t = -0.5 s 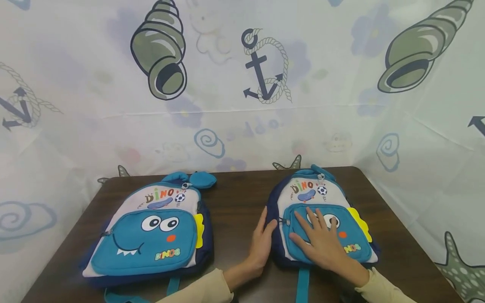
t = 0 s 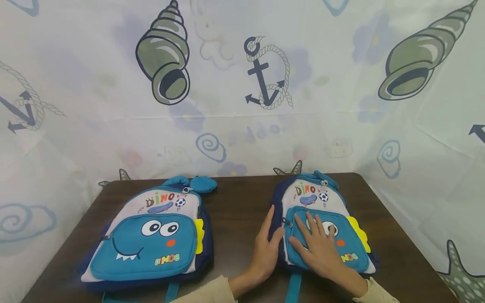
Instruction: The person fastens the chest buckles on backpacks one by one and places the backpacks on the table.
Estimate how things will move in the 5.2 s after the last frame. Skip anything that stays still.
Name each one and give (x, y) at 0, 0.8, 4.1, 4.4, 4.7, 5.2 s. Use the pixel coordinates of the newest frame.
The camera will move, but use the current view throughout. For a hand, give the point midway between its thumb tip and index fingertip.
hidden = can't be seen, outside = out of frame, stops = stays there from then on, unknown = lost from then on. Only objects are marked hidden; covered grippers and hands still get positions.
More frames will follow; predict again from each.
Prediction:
blue dinosaur backpack: (320, 225) (313, 224) (308, 215) stops
left hand: (271, 214) (273, 202) (321, 176) (310, 175) (306, 178) (308, 180)
right hand: (285, 225) (284, 215) unknown

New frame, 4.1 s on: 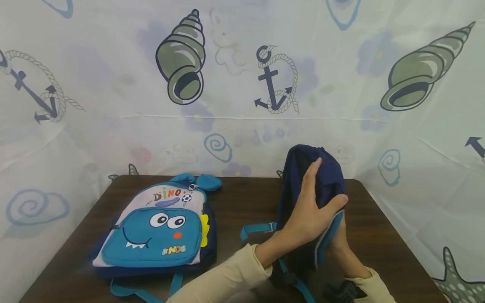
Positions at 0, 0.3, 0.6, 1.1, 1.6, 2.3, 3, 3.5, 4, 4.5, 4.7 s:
left hand: (325, 175) (315, 174) (311, 177) (313, 178) (317, 179) (319, 184) (261, 187) (272, 201) (276, 204) (281, 207) (283, 208)

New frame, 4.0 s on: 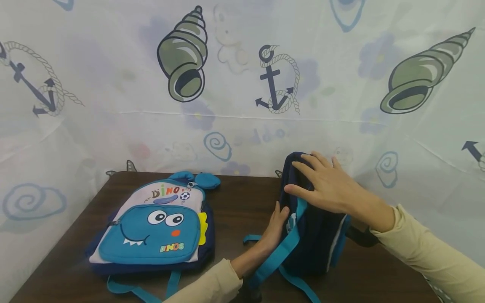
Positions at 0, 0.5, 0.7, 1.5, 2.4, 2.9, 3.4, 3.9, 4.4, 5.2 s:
blue dinosaur backpack: (312, 215) (316, 216) (318, 216) (328, 215) (316, 214) (302, 219) (293, 221) stops
left hand: (275, 203) (280, 206) (282, 207) (295, 214) (294, 222) (287, 226) (283, 230) (284, 231) (283, 231) (264, 219)
right hand: (284, 175) (292, 175) (300, 176) (332, 178) (336, 200) (324, 214) (317, 223) (317, 224) (303, 222) (278, 211)

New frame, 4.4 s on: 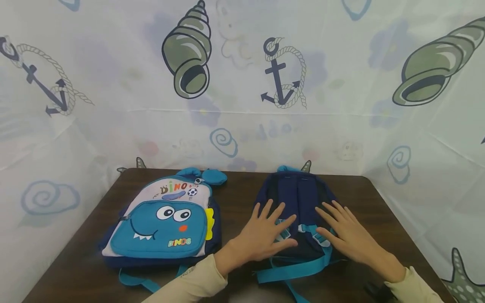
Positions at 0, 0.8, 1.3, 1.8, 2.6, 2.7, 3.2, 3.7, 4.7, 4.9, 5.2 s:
left hand: (289, 228) (270, 216) (249, 221) (216, 221) (170, 225) (162, 224) (128, 221) (108, 217) (111, 216) (112, 210) (111, 204)
right hand: (310, 219) (284, 208) (267, 215) (235, 213) (177, 225) (173, 226) (130, 225) (130, 219) unknown

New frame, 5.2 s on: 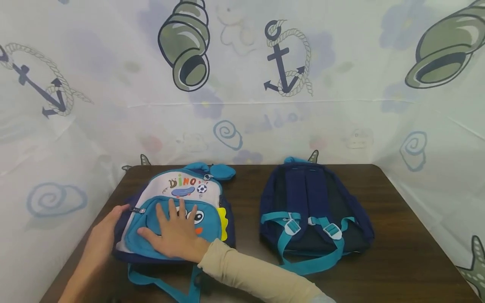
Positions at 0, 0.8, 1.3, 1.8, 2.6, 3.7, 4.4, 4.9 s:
blue dinosaur backpack: (175, 216) (179, 208) (184, 204) (191, 199) (205, 196) (216, 197) (223, 198) (227, 197)
left hand: (116, 205) (130, 187) (138, 176) (161, 172) (191, 169) (202, 170) (212, 172) (212, 182)

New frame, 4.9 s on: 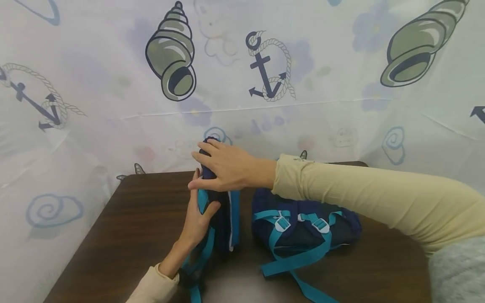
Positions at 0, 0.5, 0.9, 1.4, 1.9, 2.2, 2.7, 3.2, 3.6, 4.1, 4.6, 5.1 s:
blue dinosaur backpack: (217, 197) (223, 197) (224, 196) (231, 196) (231, 197) (224, 200) (206, 205) (193, 209) (185, 212) (179, 214) stops
left hand: (201, 183) (203, 197) (214, 213) (217, 213) (213, 216) (204, 218) (182, 223) (163, 221) (156, 223) (152, 225) (155, 236) (168, 230)
right hand: (187, 170) (195, 169) (197, 168) (215, 165) (226, 173) (225, 181) (215, 196) (201, 202) (201, 215) (196, 224) (200, 225) (216, 232)

